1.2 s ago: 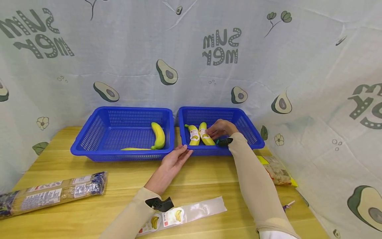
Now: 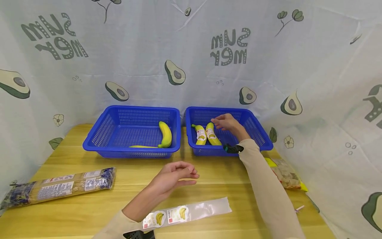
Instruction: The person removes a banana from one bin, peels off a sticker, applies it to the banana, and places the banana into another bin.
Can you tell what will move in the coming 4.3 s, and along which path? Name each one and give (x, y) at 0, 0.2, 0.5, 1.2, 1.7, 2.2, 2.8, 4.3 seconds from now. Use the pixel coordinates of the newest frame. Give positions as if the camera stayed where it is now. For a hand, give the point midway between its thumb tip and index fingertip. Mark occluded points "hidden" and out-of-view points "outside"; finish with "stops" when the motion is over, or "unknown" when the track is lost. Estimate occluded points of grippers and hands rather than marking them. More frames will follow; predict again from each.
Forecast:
yellow banana with green stem: (167, 134) (167, 134) (167, 134) (167, 134) (167, 134) (167, 134) (167, 134) (153, 134)
left hand: (202, 171) (196, 172) (183, 172) (151, 164) (133, 159) (117, 154) (96, 147) (92, 143)
right hand: (220, 121) (220, 120) (216, 119) (201, 115) (189, 114) (175, 117) (168, 119) (154, 124)

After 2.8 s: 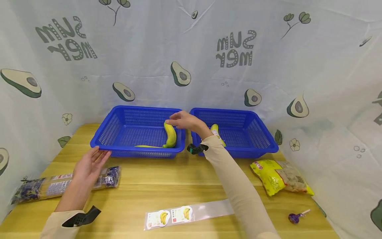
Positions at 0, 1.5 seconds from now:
yellow banana with green stem: (171, 135) (158, 134)
right hand: (173, 120) (160, 125)

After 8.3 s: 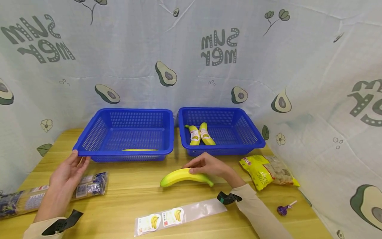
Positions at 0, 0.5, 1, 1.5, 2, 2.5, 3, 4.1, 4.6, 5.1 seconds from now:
white banana label sticker: (173, 217) (173, 217) (173, 217) (173, 217) (173, 217) (173, 217) (173, 217) (175, 224) (174, 228) (178, 217)
glossy sticker backing strip: (181, 215) (181, 215) (181, 215) (181, 215) (181, 215) (181, 215) (182, 215) (186, 226) (186, 229) (187, 217)

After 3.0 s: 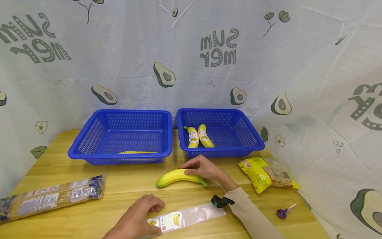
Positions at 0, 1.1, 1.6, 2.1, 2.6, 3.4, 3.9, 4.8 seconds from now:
white banana label sticker: (171, 221) (174, 229) (172, 233) (176, 222) (182, 207) (186, 190) (187, 187) (188, 186)
glossy sticker backing strip: (180, 219) (185, 230) (185, 233) (186, 221) (191, 206) (190, 193) (189, 190) (185, 188)
left hand: (170, 223) (171, 228) (172, 236) (176, 225) (183, 210) (182, 191) (185, 186) (186, 184)
right hand: (189, 172) (189, 172) (189, 171) (192, 171) (192, 171) (188, 187) (188, 185) (190, 184)

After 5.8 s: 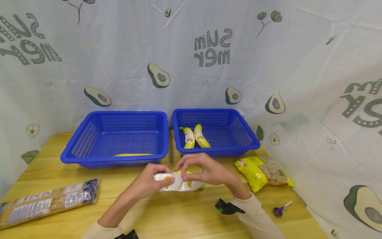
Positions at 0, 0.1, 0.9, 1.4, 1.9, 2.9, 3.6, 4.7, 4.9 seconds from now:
white banana label sticker: (186, 184) (187, 184) (187, 185) (189, 186) (189, 185) (181, 178) (181, 172) (179, 174) (178, 174)
glossy sticker backing strip: (178, 184) (179, 184) (184, 191) (189, 206) (192, 202) stops
left hand: (181, 182) (182, 182) (184, 192) (186, 202) (183, 209) (184, 186) (177, 178) stops
right hand: (190, 180) (190, 180) (192, 179) (191, 178) (191, 178) (185, 177) (191, 170) (188, 173) (188, 173)

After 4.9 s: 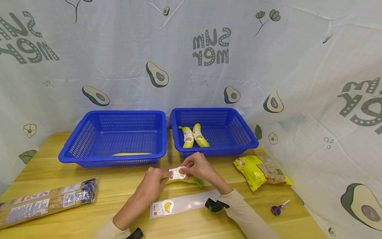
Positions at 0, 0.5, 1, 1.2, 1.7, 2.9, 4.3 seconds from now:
yellow banana with green stem: (177, 178) (178, 178) (178, 178) (178, 177) (179, 176) (186, 176) (200, 154)
white banana label sticker: (177, 173) (177, 173) (176, 175) (177, 175) (178, 174) (184, 176) (201, 154)
left hand: (177, 178) (177, 178) (177, 178) (177, 180) (179, 176) (182, 174) (188, 156)
right hand: (186, 172) (191, 172) (184, 175) (184, 176) (185, 176) (188, 172) (207, 148)

